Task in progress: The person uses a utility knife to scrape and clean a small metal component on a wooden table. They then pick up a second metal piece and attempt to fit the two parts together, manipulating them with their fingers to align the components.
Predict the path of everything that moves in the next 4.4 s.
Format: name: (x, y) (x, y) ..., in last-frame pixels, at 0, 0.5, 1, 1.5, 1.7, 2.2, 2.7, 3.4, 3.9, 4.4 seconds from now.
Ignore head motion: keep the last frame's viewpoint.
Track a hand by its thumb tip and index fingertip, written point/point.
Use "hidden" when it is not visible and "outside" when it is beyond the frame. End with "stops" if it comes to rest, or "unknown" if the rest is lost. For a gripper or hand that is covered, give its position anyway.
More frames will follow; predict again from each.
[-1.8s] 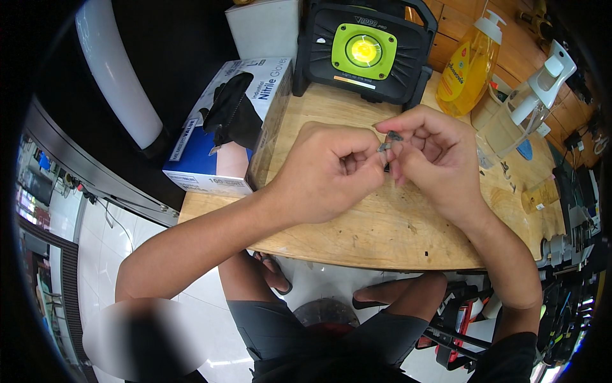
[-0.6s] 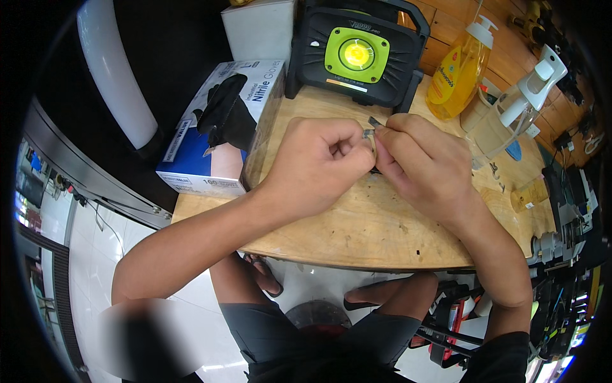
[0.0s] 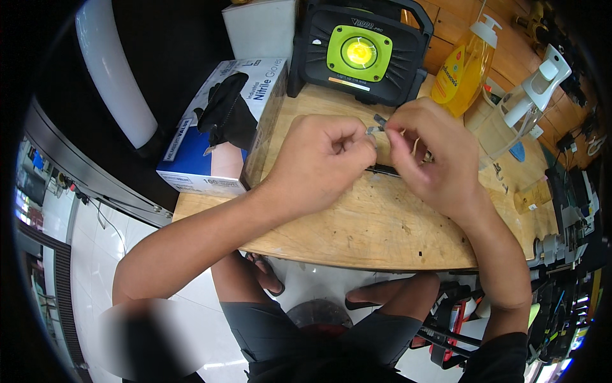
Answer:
small dark gray metal component: (377, 125) (384, 128) (396, 130) (388, 130) (385, 133) (386, 135) (388, 135) (385, 144) stops
left hand: (373, 141)/(365, 164) (375, 130)/(381, 167) (371, 120)/(386, 93) (367, 130)/(381, 110) (363, 132)/(376, 118) (365, 133)/(368, 125) (365, 130)/(368, 120) (363, 145)/(370, 124) stops
right hand: (393, 134)/(396, 123) (392, 119)/(370, 101) (407, 116)/(374, 115) (399, 117)/(372, 123) (392, 118)/(368, 126) (394, 118)/(366, 116) (397, 120)/(367, 119) (394, 126)/(369, 132) (391, 126)/(369, 136) (396, 127)/(373, 135)

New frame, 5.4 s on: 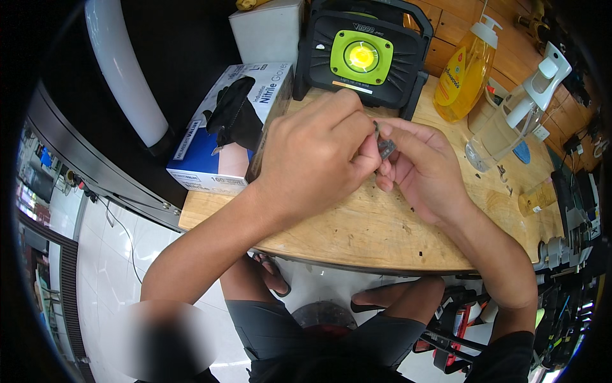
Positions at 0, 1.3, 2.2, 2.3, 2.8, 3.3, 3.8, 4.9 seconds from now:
small dark gray metal component: (383, 144) (384, 144) (388, 141) (388, 141) (389, 141) (388, 149) (380, 136) (421, 95)
left hand: (363, 138)/(362, 135) (368, 138)/(373, 127) (363, 133)/(369, 120) (362, 132)/(368, 119) (365, 141)/(378, 120) (359, 147)/(372, 135) (358, 132)/(361, 124) (413, 184)/(405, 173)
right hand: (390, 127)/(364, 129) (392, 135)/(370, 130) (397, 132)/(372, 125) (397, 132)/(372, 125) (399, 131)/(374, 129) (396, 138)/(372, 134) (390, 130)/(369, 124) (439, 86)/(418, 79)

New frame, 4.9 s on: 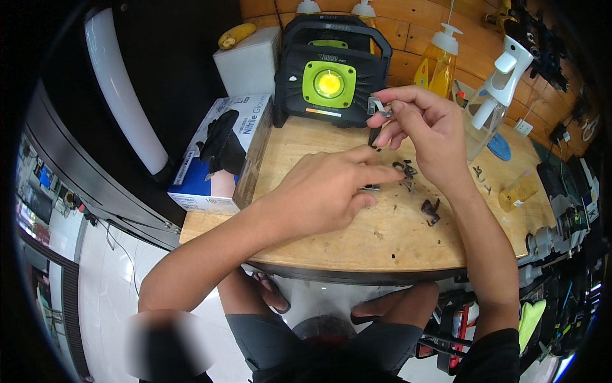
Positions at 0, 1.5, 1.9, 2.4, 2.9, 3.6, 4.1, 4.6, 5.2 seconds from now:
small dark gray metal component: (379, 113) (368, 117) (367, 129) (367, 133) (363, 136) (362, 133) (369, 129) stops
left hand: (379, 195)/(373, 185) (360, 121)/(356, 112) (356, 121)/(358, 116) (348, 131)/(360, 116) (350, 142)/(346, 139) (346, 141)/(347, 137) (356, 131)/(353, 131) (355, 133)/(354, 133) (355, 134)/(363, 127)
right hand: (394, 103)/(376, 99) (379, 116)/(367, 112) (372, 124)/(369, 124) (370, 132)/(371, 131) (366, 143)/(371, 140) (365, 137)/(368, 145) (372, 132)/(373, 139) (372, 132)/(376, 138) (373, 133)/(379, 138)

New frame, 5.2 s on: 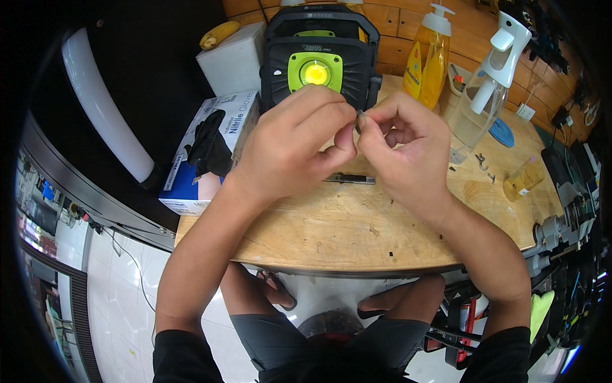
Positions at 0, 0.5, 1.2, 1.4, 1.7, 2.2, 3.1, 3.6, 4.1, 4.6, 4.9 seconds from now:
left hand: (341, 125)/(348, 116) (346, 105)/(353, 109) (343, 109)/(352, 114) (340, 108)/(350, 116) (336, 108)/(348, 117) (335, 107)/(349, 113) (341, 107)/(348, 108) (346, 112)/(339, 117) (356, 125)/(335, 144) (351, 112)/(347, 118) (351, 120)/(347, 121)
right hand: (361, 123)/(368, 127) (370, 108)/(372, 100) (364, 120)/(368, 115) (365, 122)/(367, 118) (357, 125)/(362, 122) (359, 117)/(364, 117) (367, 110)/(372, 109) (365, 113)/(373, 112) (368, 109)/(377, 111) (367, 112)/(374, 113) (362, 121)/(370, 121)

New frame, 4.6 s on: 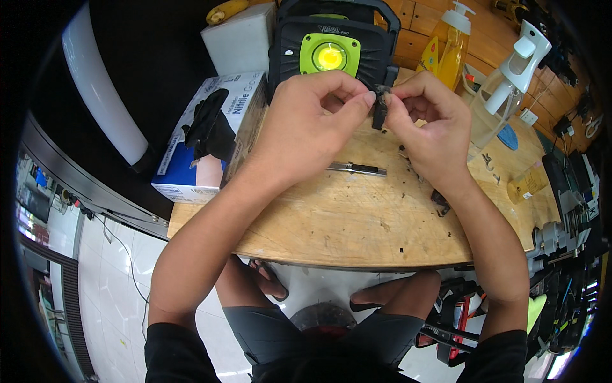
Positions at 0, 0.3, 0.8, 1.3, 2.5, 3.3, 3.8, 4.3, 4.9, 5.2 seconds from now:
left hand: (371, 99)/(364, 106) (370, 108)/(364, 109) (368, 113)/(359, 115) (367, 120)/(363, 126) (366, 104)/(365, 100) (369, 109)/(362, 112) (363, 107)/(364, 108) (362, 106)/(368, 107) (367, 120)/(360, 114) (365, 118)/(366, 111)
right hand: (386, 101)/(394, 103) (380, 110)/(389, 111) (376, 116)/(385, 115) (391, 100)/(403, 103) (378, 116)/(388, 114) (375, 115)/(385, 117) (376, 112)/(384, 116) (376, 110)/(384, 116) (376, 121)/(391, 126) (379, 121)/(394, 125)

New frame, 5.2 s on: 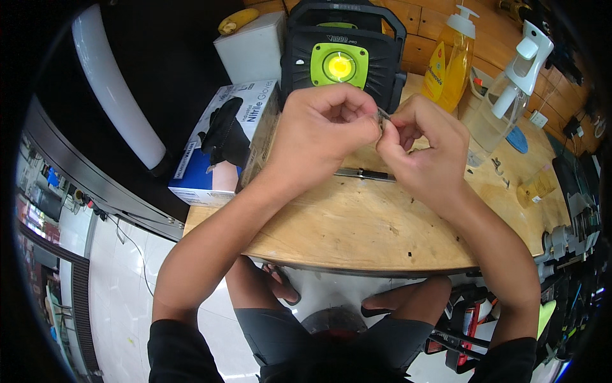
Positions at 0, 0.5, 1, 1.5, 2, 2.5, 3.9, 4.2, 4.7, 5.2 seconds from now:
left hand: (371, 125)/(372, 118) (365, 123)/(367, 119) (372, 118)/(372, 115) (381, 104)/(373, 115) (381, 109)/(372, 114) (383, 111)/(377, 118) (380, 106)/(375, 111) (384, 110)/(375, 113) (367, 121)/(362, 118) (360, 106)/(352, 110)
right hand: (385, 127)/(399, 130) (382, 127)/(395, 131) (387, 122)/(400, 128) (381, 120)/(393, 126) (387, 118)/(397, 124) (387, 120)/(403, 123) (390, 115)/(402, 115) (393, 116)/(398, 115) (385, 110)/(385, 115) (386, 107)/(388, 115)

